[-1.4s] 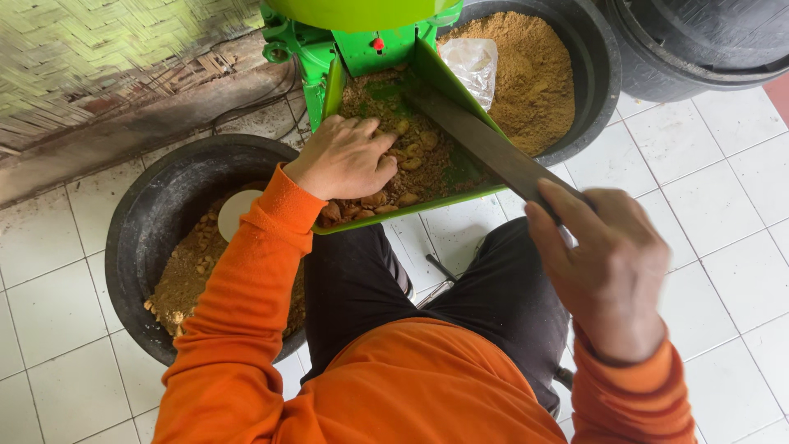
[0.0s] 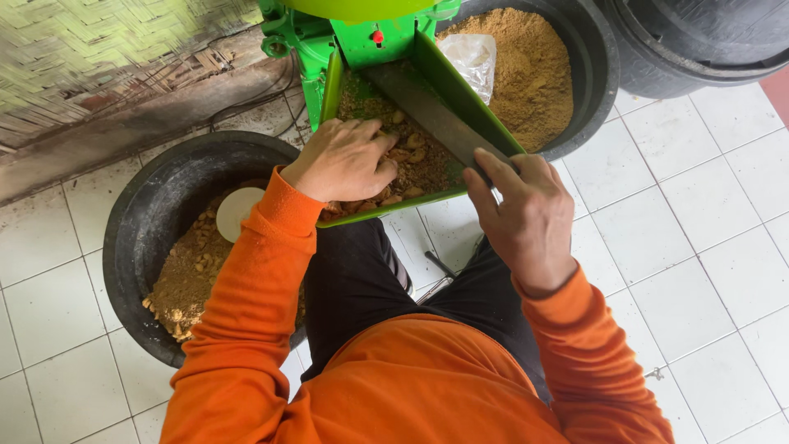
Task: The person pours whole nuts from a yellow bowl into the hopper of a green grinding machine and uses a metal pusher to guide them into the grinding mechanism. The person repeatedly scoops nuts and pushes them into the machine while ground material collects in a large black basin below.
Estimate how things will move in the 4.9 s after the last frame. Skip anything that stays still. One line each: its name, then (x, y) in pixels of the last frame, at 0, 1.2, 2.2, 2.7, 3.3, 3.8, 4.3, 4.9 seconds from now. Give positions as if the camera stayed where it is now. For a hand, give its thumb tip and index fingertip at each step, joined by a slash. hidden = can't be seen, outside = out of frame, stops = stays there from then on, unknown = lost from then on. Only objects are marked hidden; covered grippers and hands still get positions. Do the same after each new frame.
long flat dark pusher bar: (438, 118) (454, 124) (444, 124) (467, 127) (464, 128) (482, 126) (522, 156) (452, 118)
left hand: (391, 165)/(390, 138) (386, 156)/(399, 136) (390, 155)/(402, 136) (391, 154)/(405, 131) (390, 157)/(403, 132) (391, 157)/(401, 135) stops
right hand: (472, 175)/(487, 149) (487, 181)/(501, 160) (480, 172)/(493, 149) (502, 189)/(516, 164) (501, 179)/(516, 153) (542, 184)/(556, 163) (609, 230)/(630, 202) (484, 171)/(499, 154)

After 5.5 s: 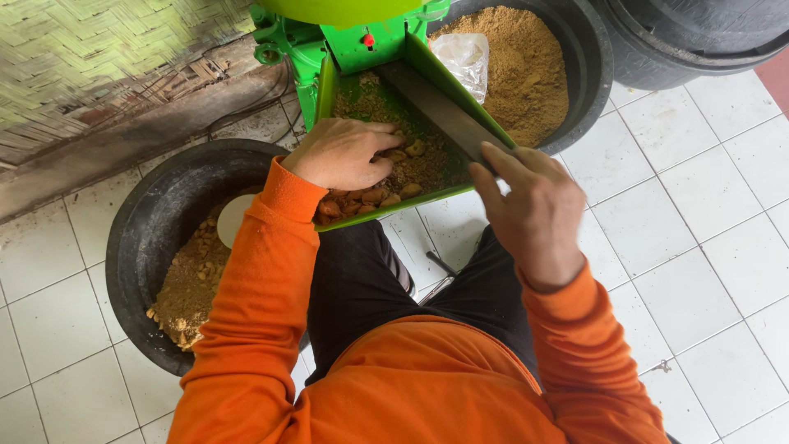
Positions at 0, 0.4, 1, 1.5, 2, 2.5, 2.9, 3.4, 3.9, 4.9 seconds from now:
long flat dark pusher bar: (450, 117) (457, 146) (508, 156) (438, 116) (536, 156) (539, 154) (480, 139) (432, 119) (539, 158) (435, 115)
right hand: (477, 165)/(489, 143) (503, 193)/(515, 171) (556, 207)/(571, 186) (459, 159)/(470, 143) (625, 216)/(638, 189) (661, 221)/(663, 191) (536, 191)/(544, 173) (454, 167)/(465, 146) (628, 227)/(641, 196) (453, 161)/(464, 143)

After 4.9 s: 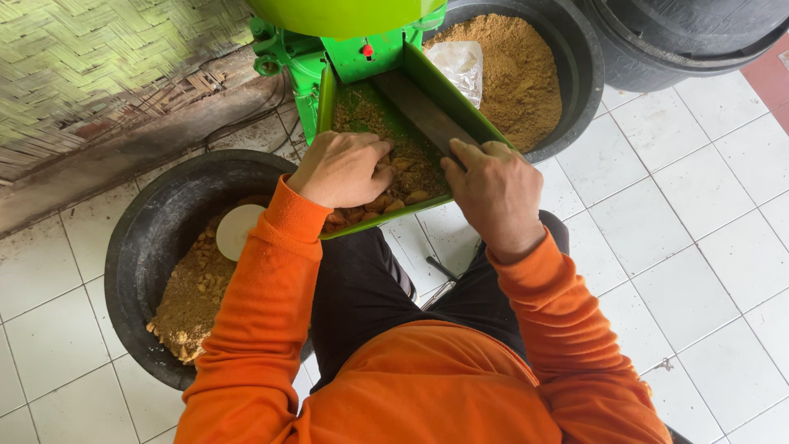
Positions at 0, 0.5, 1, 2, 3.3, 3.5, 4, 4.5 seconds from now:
long flat dark pusher bar: (427, 118) (519, 151) (471, 165) (534, 176) (448, 145) (431, 135) (432, 153) (507, 174)
left hand: (386, 172)/(383, 153) (389, 167)/(377, 146) (379, 169)/(367, 159) (388, 186)/(391, 163) (389, 175)/(379, 163) stops
right hand: (446, 163)/(457, 145) (627, 234)/(639, 202) (537, 228)/(546, 203) (651, 276)/(660, 239) (482, 207)/(492, 184) (456, 186)/(468, 165) (477, 208)/(488, 186) (581, 237)/(599, 218)

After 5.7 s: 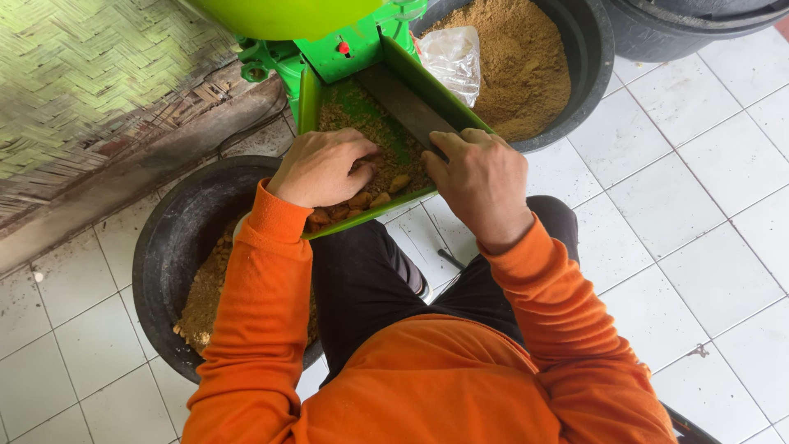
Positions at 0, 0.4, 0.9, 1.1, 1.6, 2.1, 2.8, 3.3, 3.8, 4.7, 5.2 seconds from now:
long flat dark pusher bar: (406, 107) (433, 128) (402, 113) (404, 107) (406, 110) (532, 153) (567, 176) (516, 150) (487, 170) (412, 122) (455, 130)
left hand: (370, 167)/(373, 153) (369, 170)/(372, 154) (371, 170)/(373, 155) (371, 171)/(374, 156) (380, 174)/(373, 161) (376, 169)/(370, 160) (373, 169)/(366, 161) (371, 167)/(365, 160) (377, 173)/(366, 161) (374, 157)/(354, 147) (317, 261)/(305, 193)
right hand: (427, 155)/(438, 137) (472, 184)/(483, 163) (423, 162)/(433, 142) (424, 156)/(435, 137) (427, 153)/(438, 134) (652, 177)/(654, 162) (690, 202)/(687, 185) (640, 182)/(636, 153) (564, 198)/(566, 164) (444, 173)/(455, 152) (535, 178)/(540, 154)

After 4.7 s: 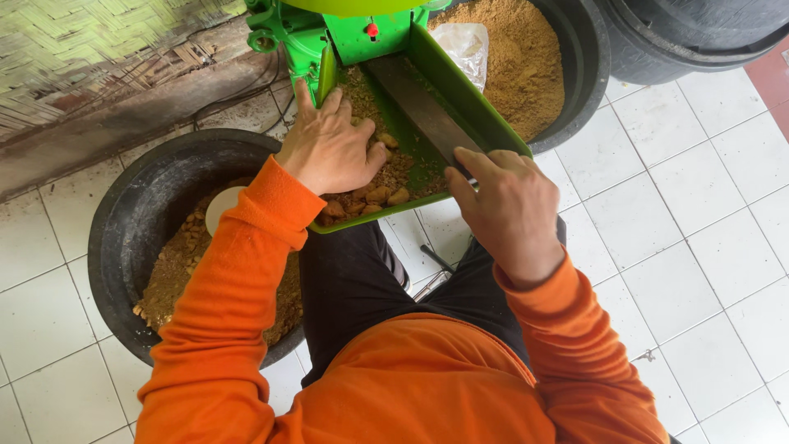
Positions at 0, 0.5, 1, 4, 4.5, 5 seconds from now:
long flat dark pusher bar: (428, 117) (473, 131) (484, 135) hidden hidden (428, 125)
yellow bowl with white interior: (224, 210) hidden hidden (204, 194) (264, 186) (248, 208)
left hand: (376, 147)/(355, 135) (309, 241)/(306, 170) (339, 182)/(326, 178) (195, 221)/(162, 203) (251, 210)/(243, 179) (221, 233)/(202, 202)
right hand: (451, 172)/(463, 153) (541, 188)/(550, 166) (583, 198)/(593, 175) unknown

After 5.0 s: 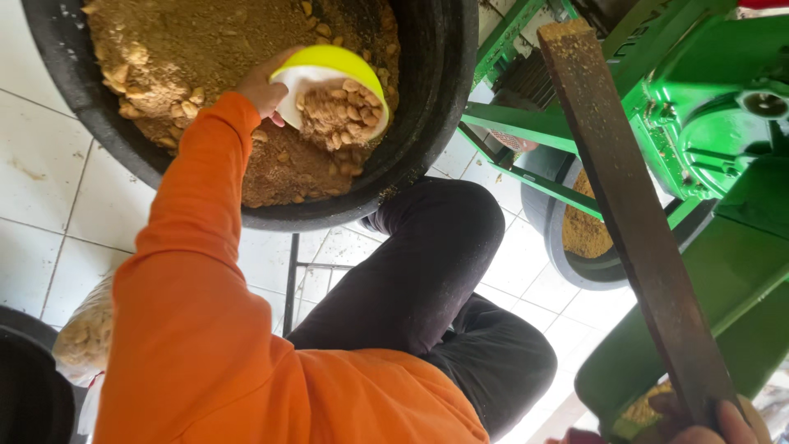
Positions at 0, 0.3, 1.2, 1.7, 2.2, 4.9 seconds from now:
long flat dark pusher bar: (636, 222) (622, 193) (746, 294) (733, 307) (749, 313) hidden
yellow bowl with white interior: (329, 96) (303, 74) (578, 108) (704, 167) (722, 181) (157, 65)
left hand: (281, 94)/(288, 46) (263, 102)/(260, 78) (498, 131)/(528, 48) (616, 133)/(715, 56) (588, 151)/(727, 155) (142, 111)/(85, 89)
right hand: (722, 432)/(738, 404) (693, 409)/(702, 365) outside/(763, 437) (758, 433)/(737, 410) (763, 421)/(745, 403) unknown

